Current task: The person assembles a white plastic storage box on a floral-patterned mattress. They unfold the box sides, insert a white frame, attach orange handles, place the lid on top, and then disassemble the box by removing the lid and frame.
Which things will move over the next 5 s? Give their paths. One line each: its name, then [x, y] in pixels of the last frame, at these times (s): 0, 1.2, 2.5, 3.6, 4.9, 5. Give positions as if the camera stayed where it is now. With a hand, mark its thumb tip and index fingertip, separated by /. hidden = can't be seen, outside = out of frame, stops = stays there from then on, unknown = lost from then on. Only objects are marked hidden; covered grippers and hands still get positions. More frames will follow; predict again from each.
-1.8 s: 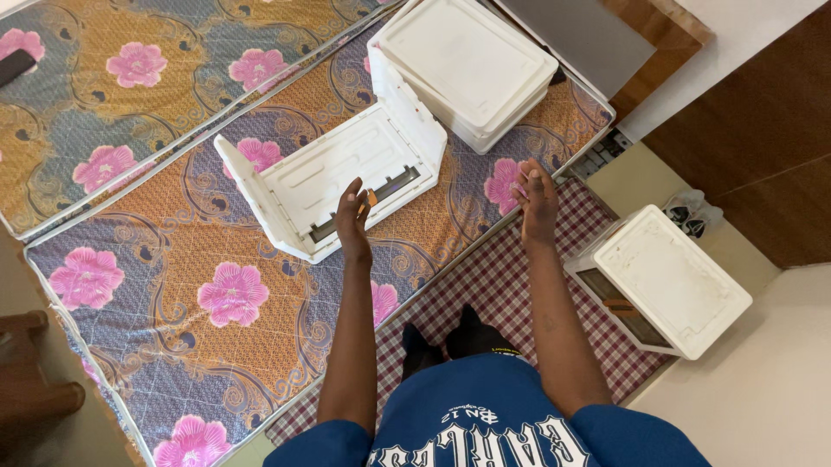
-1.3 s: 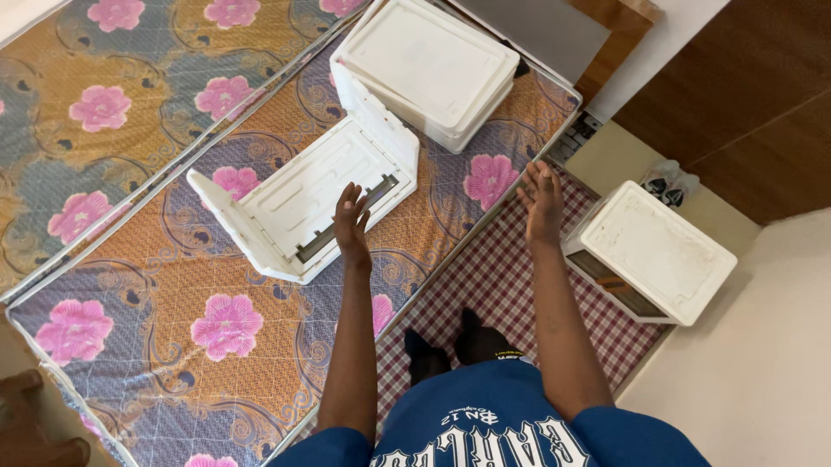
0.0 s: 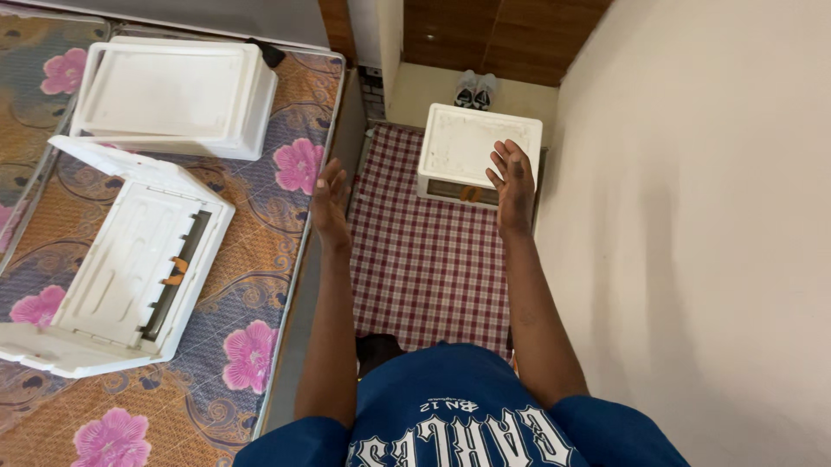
left hand: [319, 182]/[331, 162] [361, 143]/[364, 130] [216, 188]/[212, 172] [163, 305]/[152, 288] [52, 397]/[59, 365] [49, 400]/[58, 366]
right hand: [517, 158]/[508, 143] [536, 119]/[526, 110] [336, 63]/[328, 53] [233, 103]/[224, 99] [168, 190]/[165, 178] [163, 196]/[158, 182]

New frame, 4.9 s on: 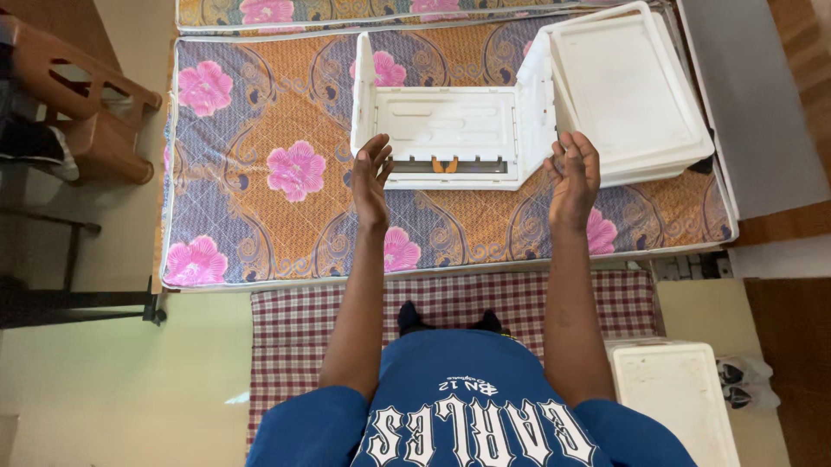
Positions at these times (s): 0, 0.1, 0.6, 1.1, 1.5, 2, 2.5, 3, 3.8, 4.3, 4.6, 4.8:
white foldable storage box with orange handles: [451, 123] [451, 123] [451, 123] [451, 123] [451, 123] [451, 123] [451, 123] [444, 106] [448, 85] [457, 82] stops
left hand: [363, 155]/[378, 136] [359, 153]/[377, 135] [370, 137]/[387, 124] [386, 113]/[399, 106] [399, 111]/[407, 105] [399, 128]/[404, 125] [389, 144]/[395, 143] [389, 143]/[394, 144] [387, 127]/[394, 128] [393, 114]/[397, 112] [406, 105]/[399, 97] [403, 97]/[396, 88]
right hand: [574, 151]/[576, 135] [566, 150]/[569, 133] [552, 140]/[556, 124] [542, 111]/[542, 100] [527, 105]/[523, 101] [497, 133]/[482, 135] [472, 162]/[462, 169] [470, 156]/[462, 164] [473, 134]/[468, 143] [481, 114]/[479, 122] [481, 98]/[477, 105] [477, 94]/[476, 100]

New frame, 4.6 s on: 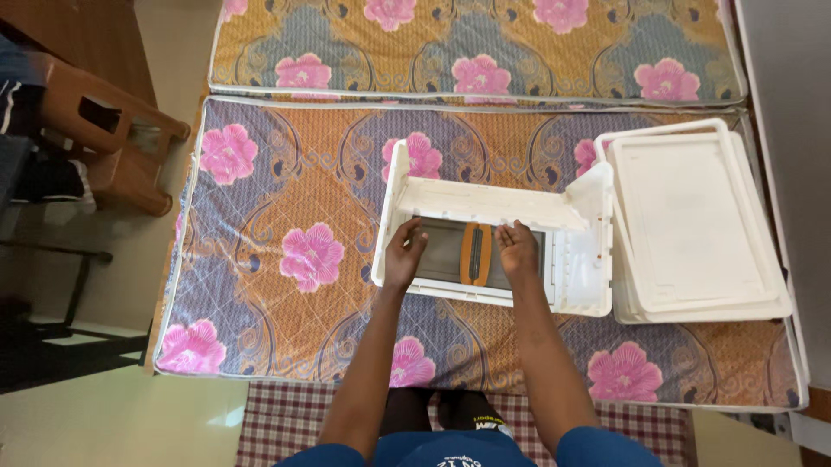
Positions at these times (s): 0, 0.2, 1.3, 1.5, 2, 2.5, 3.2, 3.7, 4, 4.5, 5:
white foldable storage box with orange handles: [493, 236] [490, 233] [491, 219] [491, 220] [490, 216] [492, 216] [479, 213] [478, 211] [481, 207] [475, 213] [477, 233]
left hand: [425, 235]/[418, 219] [422, 226]/[415, 211] [379, 224]/[382, 198] [378, 224]/[382, 198] [379, 223]/[383, 198] [383, 222]/[386, 196] [460, 198]/[459, 172] [505, 189]/[503, 149] [514, 184]/[507, 145] [495, 197]/[486, 168] [461, 236]/[448, 213]
right hand: [520, 219]/[514, 220] [515, 213]/[513, 214] [491, 191]/[517, 157] [493, 189]/[518, 153] [492, 188]/[517, 151] [494, 189]/[515, 156] [539, 186]/[562, 162] [583, 212]/[605, 196] [584, 209]/[602, 194] [585, 204]/[599, 189] [514, 230]/[519, 215]

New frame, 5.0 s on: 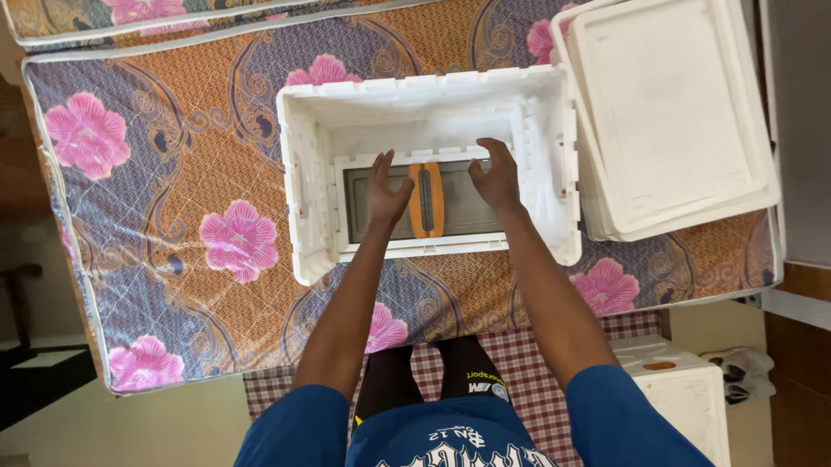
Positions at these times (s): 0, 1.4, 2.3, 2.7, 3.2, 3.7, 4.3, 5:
white foldable storage box with orange handles: [431, 171] [428, 166] [427, 173] [433, 181] [428, 189] stops
left hand: [412, 180]/[391, 152] [370, 223]/[350, 200] [314, 274]/[310, 268] [304, 284]/[286, 270] [321, 287]/[297, 266] [326, 289]/[296, 261] [330, 291]/[295, 263] [333, 297]/[297, 277]
right hand: [474, 161]/[479, 141] [417, 186]/[421, 146] [432, 223]/[441, 187] [446, 248]/[452, 210] [453, 290]/[452, 253] [452, 303]/[452, 265] [439, 313]/[446, 269] [467, 298]/[483, 268]

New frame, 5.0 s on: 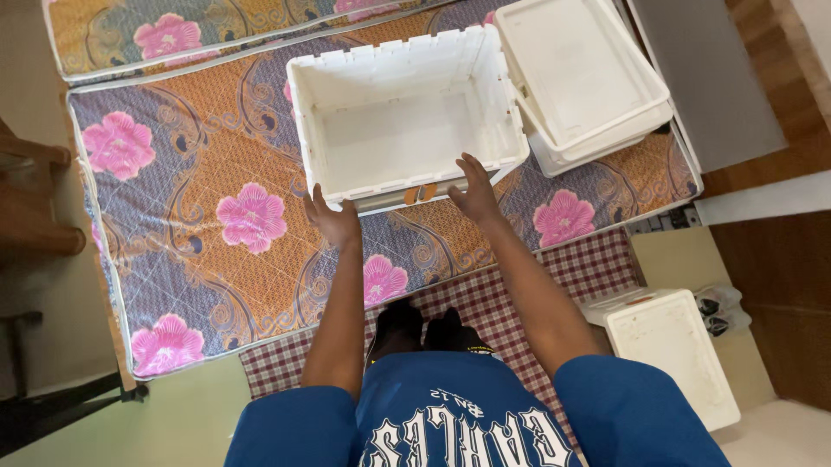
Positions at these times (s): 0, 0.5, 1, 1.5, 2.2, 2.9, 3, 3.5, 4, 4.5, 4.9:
white foldable storage box with orange handles: [405, 119] [416, 118] [411, 115] [416, 112] stops
left hand: [347, 203]/[317, 188] [445, 182]/[443, 168] [465, 185]/[459, 160] [470, 187]/[469, 158] [481, 173]/[470, 150] [514, 152]/[516, 135] [525, 151]/[528, 138] [620, 167]/[620, 154] [690, 189]/[681, 171] [699, 185]/[691, 167] [692, 150]/[681, 139]
right hand: [451, 190]/[459, 162] [518, 181]/[537, 159] [528, 180]/[552, 148] [528, 172]/[549, 142] [533, 170]/[551, 142] [633, 184]/[647, 173] [660, 193]/[672, 182] [744, 227]/[753, 214] [805, 239]/[805, 224] [807, 230]/[807, 215] [796, 197]/[794, 185]

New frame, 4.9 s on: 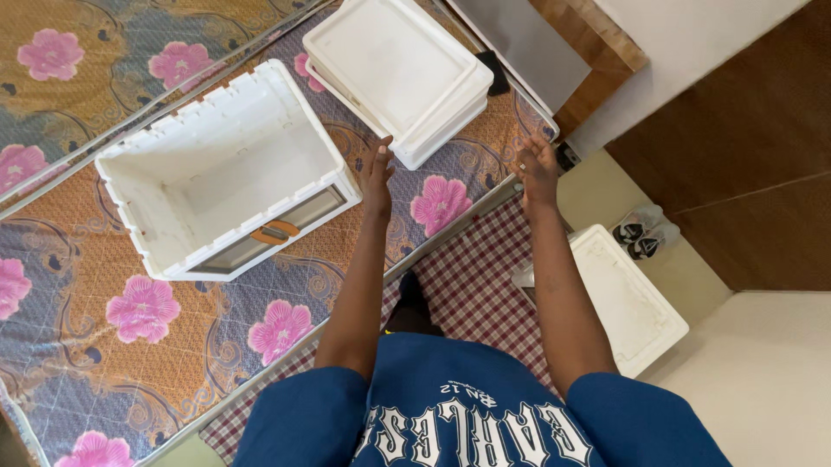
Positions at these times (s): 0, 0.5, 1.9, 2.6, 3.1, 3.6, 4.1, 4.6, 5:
white rectangular plastic frame: [391, 67] [391, 67] [389, 73] [386, 65] [384, 57] [391, 45] [384, 50] [363, 69] [352, 54]
left hand: [380, 148]/[389, 137] [371, 109]/[379, 102] [369, 121]/[369, 128] [377, 119]/[371, 122] [384, 115]/[365, 110] [376, 100]/[358, 90] [349, 112]/[333, 103] [344, 130]/[323, 126] [361, 140]/[335, 134]
right hand: [523, 148]/[533, 134] [500, 102]/[512, 92] [425, 99]/[431, 102] [427, 90]/[425, 92] [431, 76]/[429, 76] [459, 68]/[455, 67] [477, 73]/[470, 67] [474, 87]/[470, 75] [487, 105]/[481, 87]

